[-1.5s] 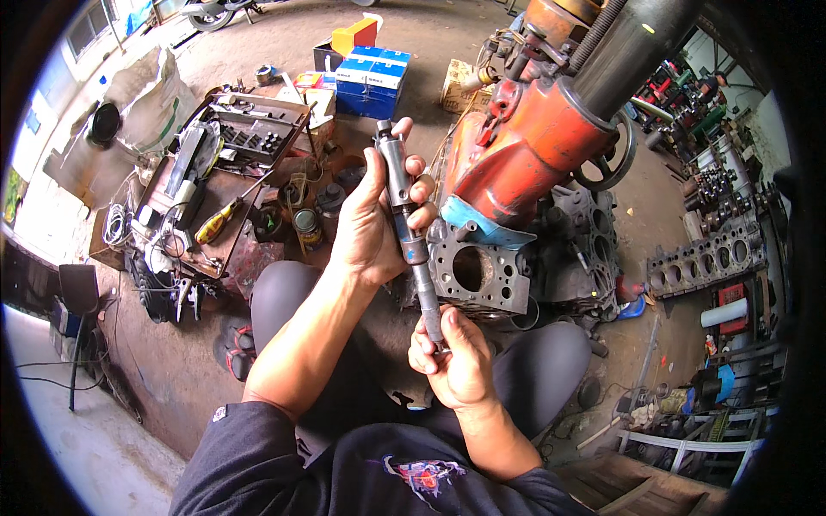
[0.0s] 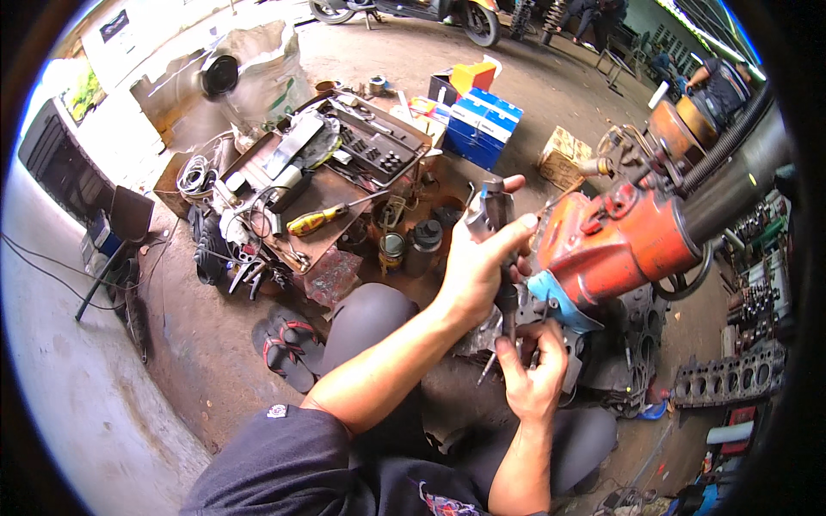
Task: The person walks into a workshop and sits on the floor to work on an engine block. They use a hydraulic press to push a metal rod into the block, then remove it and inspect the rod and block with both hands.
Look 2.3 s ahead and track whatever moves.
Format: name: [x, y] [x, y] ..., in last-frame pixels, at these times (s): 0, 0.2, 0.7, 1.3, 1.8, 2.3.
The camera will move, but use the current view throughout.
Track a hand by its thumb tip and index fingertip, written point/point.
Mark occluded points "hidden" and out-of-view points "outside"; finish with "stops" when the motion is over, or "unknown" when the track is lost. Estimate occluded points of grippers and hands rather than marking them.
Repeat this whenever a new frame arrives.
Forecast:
silver cylindrical metal rod: [479, 230] [454, 222] [477, 238] [482, 223] [339, 167] [304, 133]
dark micrometer gauge with blue patch: [505, 264] [490, 223] [385, 137] [372, 134] stops
left hand: [527, 218]/[514, 182] [501, 214]/[457, 150] [504, 208]/[429, 137] [517, 202]/[503, 169] [364, 186]/[345, 175] [331, 161]/[311, 150]
right hand: [497, 340]/[515, 338] [490, 280]/[505, 284] [404, 149]/[419, 145] [360, 202]/[353, 179] [537, 409]/[546, 394] [610, 435]/[617, 429]

